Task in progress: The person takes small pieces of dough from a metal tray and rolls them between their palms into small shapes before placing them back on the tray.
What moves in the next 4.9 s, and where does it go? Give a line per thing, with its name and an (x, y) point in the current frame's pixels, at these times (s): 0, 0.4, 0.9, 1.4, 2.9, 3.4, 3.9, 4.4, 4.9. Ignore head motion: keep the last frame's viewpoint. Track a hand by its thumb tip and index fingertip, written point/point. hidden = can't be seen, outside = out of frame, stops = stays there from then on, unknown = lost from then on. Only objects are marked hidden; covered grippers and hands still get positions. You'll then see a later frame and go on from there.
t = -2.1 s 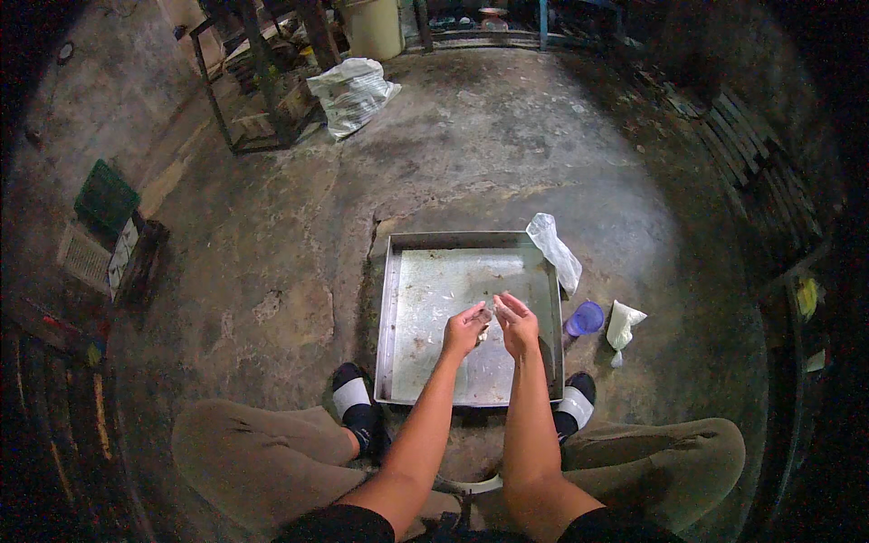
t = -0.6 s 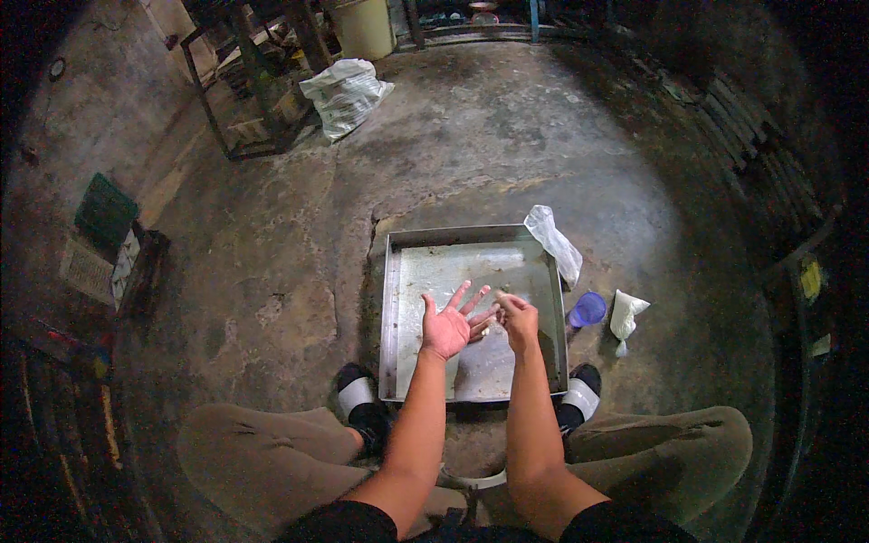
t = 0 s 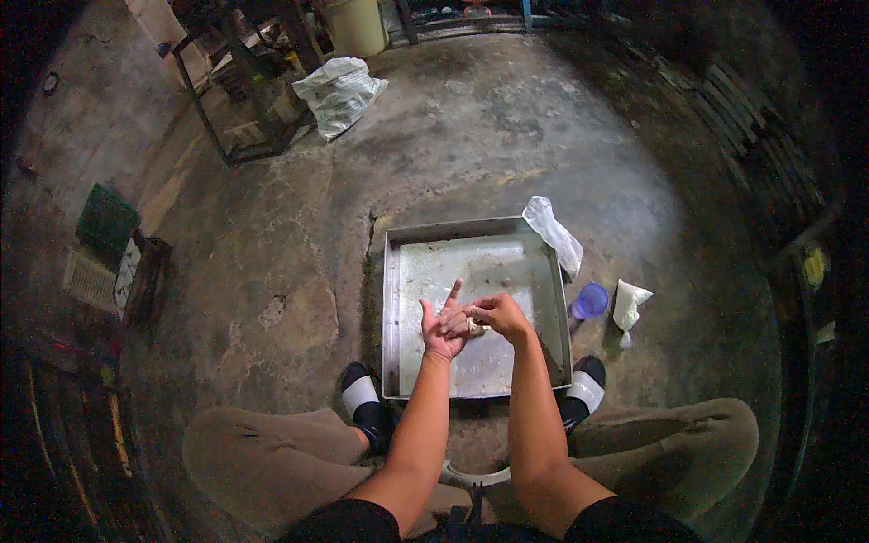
lump of pale dough: (477, 329) (490, 330) (522, 312) (499, 320) hidden (469, 312) (483, 294) (471, 284) (466, 302)
left hand: (421, 296)/(460, 283) (483, 328)/(480, 311) (510, 306)/(509, 292) (485, 282)/(506, 303) (471, 283)/(487, 277) (447, 280)/(461, 287) (471, 275)/(456, 267) (480, 287)/(464, 273) (445, 270)/(467, 280)
right hand: (470, 311)/(469, 310) (492, 319)/(491, 313) (519, 285)/(496, 300) (517, 275)/(506, 294) (493, 274)/(484, 285) (497, 283)/(467, 281) (499, 264)/(484, 290) (502, 267)/(474, 279) (478, 268)/(455, 275)

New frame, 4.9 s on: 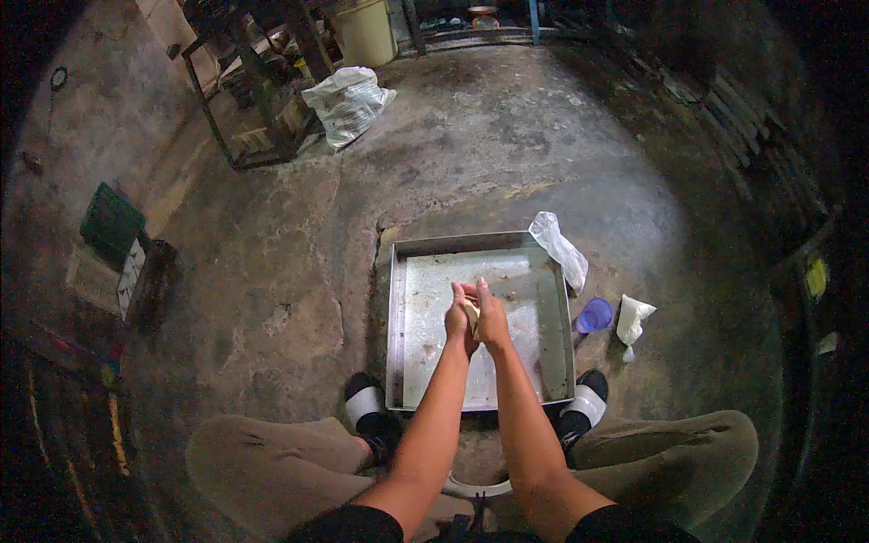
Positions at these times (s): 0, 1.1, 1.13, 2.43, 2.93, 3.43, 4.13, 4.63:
lump of pale dough: (471, 316) (469, 306) (467, 305) (474, 331) (463, 324) (485, 319) (483, 301) (497, 343)
left hand: (450, 284)/(472, 294) (474, 324)/(465, 318) (472, 323)/(464, 318) (472, 323)/(466, 321) (440, 300)/(452, 307) (472, 294)/(487, 296) (489, 306)/(479, 314) (488, 341)/(487, 335)
right hand: (483, 282)/(460, 288) (487, 319)/(471, 295) (485, 316)/(469, 290) (490, 334)/(490, 310) (478, 300)/(462, 314) (491, 307)/(483, 312) (504, 283)/(483, 289) (497, 307)/(501, 326)

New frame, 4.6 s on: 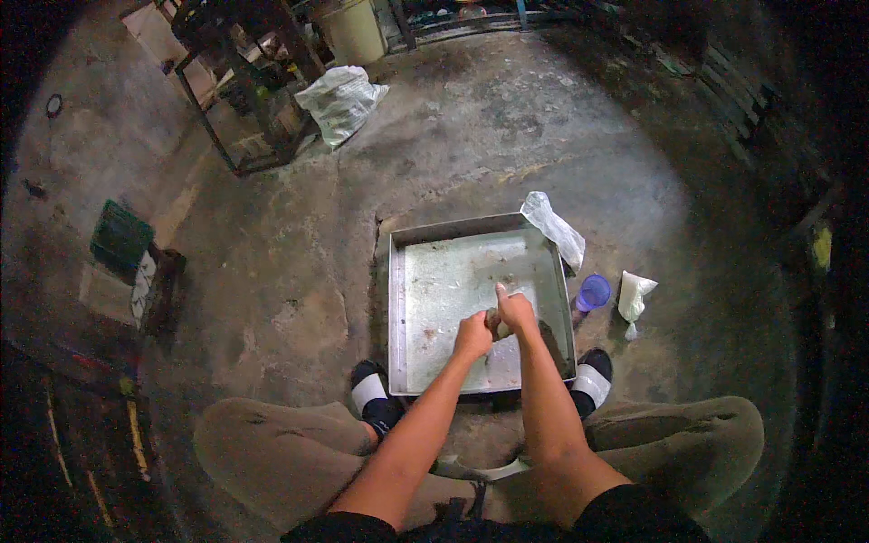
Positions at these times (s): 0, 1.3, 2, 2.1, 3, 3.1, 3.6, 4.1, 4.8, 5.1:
lump of pale dough: (497, 326) hidden hidden hidden (492, 309) (493, 306) (510, 300) (498, 297) (473, 305) (472, 300)
left hand: (487, 324)/(486, 319) (491, 334)/(485, 331) (487, 333)/(486, 321) (487, 334)/(485, 321) (485, 324)/(476, 308) (490, 321)/(478, 307) (485, 300)/(478, 297) (487, 310)/(485, 296) (469, 287)/(467, 281) (459, 280)/(468, 288)
right hand: (494, 290)/(500, 309) (505, 270)/(524, 267) (506, 289)/(516, 273) (507, 284)/(517, 267) (514, 277)/(527, 273) (516, 275)/(525, 274) (524, 301)/(522, 301) (512, 278)/(488, 288) (483, 292)/(479, 286) (474, 305)/(473, 285)

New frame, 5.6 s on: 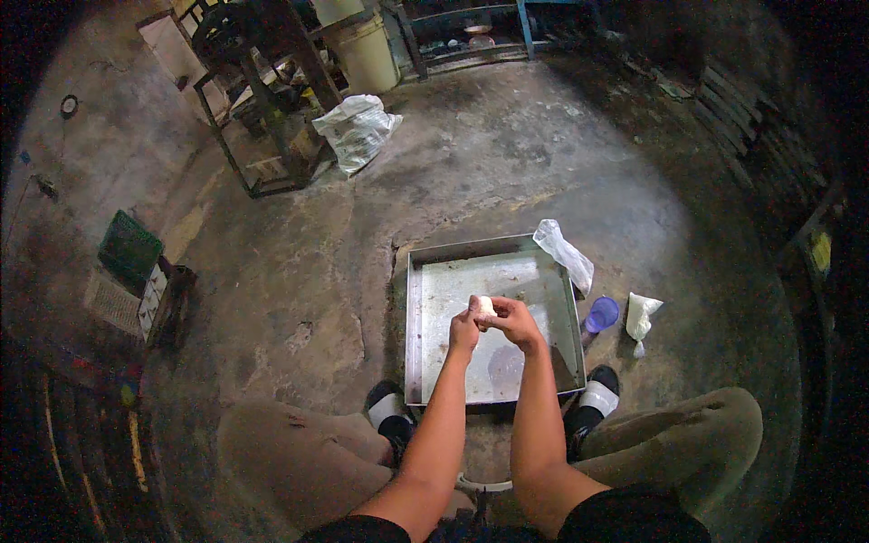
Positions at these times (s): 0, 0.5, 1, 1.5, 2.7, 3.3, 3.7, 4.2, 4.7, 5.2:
lump of pale dough: (483, 308) (487, 302) (494, 330) hidden (494, 337) (487, 331) (488, 315) (509, 328) (505, 326) (512, 324)
left hand: (474, 296)/(487, 316) (464, 288)/(487, 297) (488, 306)/(491, 328) (498, 323)/(486, 331) (485, 293)/(472, 280) (473, 302)/(462, 294) (494, 322)/(486, 313) (506, 333)/(508, 324) (504, 327)/(506, 323) (499, 311)/(503, 322)
right hand: (482, 317)/(480, 307) (497, 293)/(485, 296) (506, 319)/(506, 317) (521, 324)/(522, 328) (503, 339)/(503, 340) (506, 331)/(508, 330) (516, 321)/(519, 325) (524, 300)/(516, 326) (521, 289)/(511, 312) (534, 290)/(531, 316)

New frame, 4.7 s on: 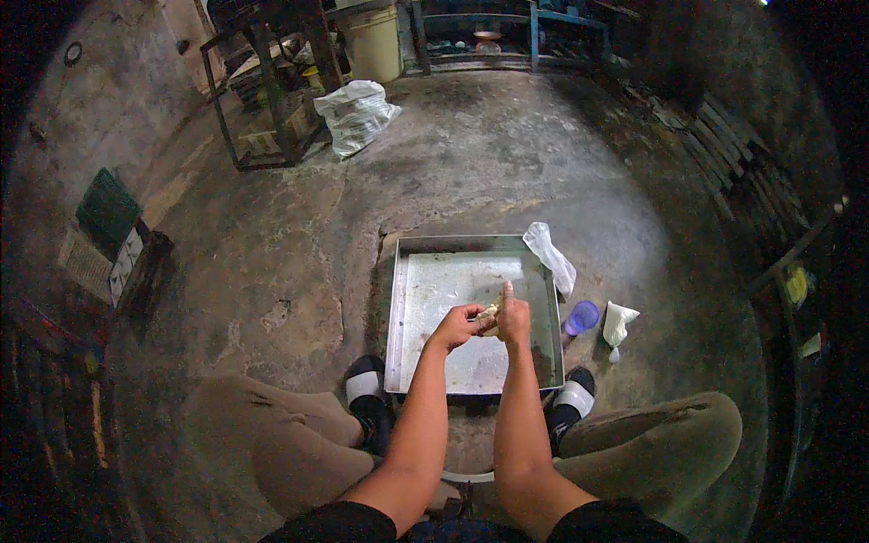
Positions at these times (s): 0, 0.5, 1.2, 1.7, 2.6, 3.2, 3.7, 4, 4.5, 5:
left hand: (489, 319)/(490, 316) (486, 304)/(487, 316) (488, 292)/(480, 316) (456, 290)/(469, 313) (484, 297)/(476, 323) (481, 303)/(477, 312) (515, 323)/(513, 318) (504, 303)/(497, 322) (470, 283)/(481, 299) (487, 291)/(480, 288)
right hand: (508, 284)/(495, 306) (520, 287)/(514, 312) (509, 290)/(500, 314) (494, 290)/(490, 312) (496, 296)/(502, 297) (492, 306)/(470, 323) (525, 310)/(504, 322) (516, 294)/(511, 317) (503, 284)/(476, 295) (512, 291)/(488, 311)

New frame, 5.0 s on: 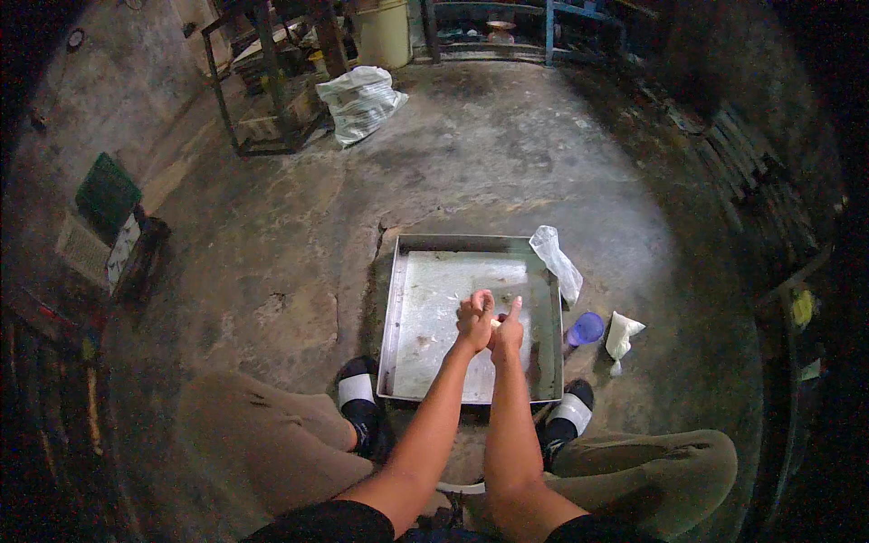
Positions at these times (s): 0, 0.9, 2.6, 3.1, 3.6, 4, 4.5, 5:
lump of pale dough: (496, 324) (483, 309) (506, 316) (460, 311) (462, 301) (511, 316) (457, 303) hidden
left hand: (492, 298)/(485, 294) (487, 295)/(477, 304) (509, 311)/(499, 305) (421, 273)/(437, 301) (435, 279)/(447, 282) (501, 292)/(508, 290) (450, 286)/(454, 289) (458, 283)/(473, 284)
right hand: (518, 299)/(492, 318) (504, 295)/(497, 307) (530, 295)/(516, 314) (499, 278)/(488, 293) (479, 283)/(457, 297) (543, 292)/(514, 306) (488, 288)/(474, 303) (472, 290)/(467, 298)

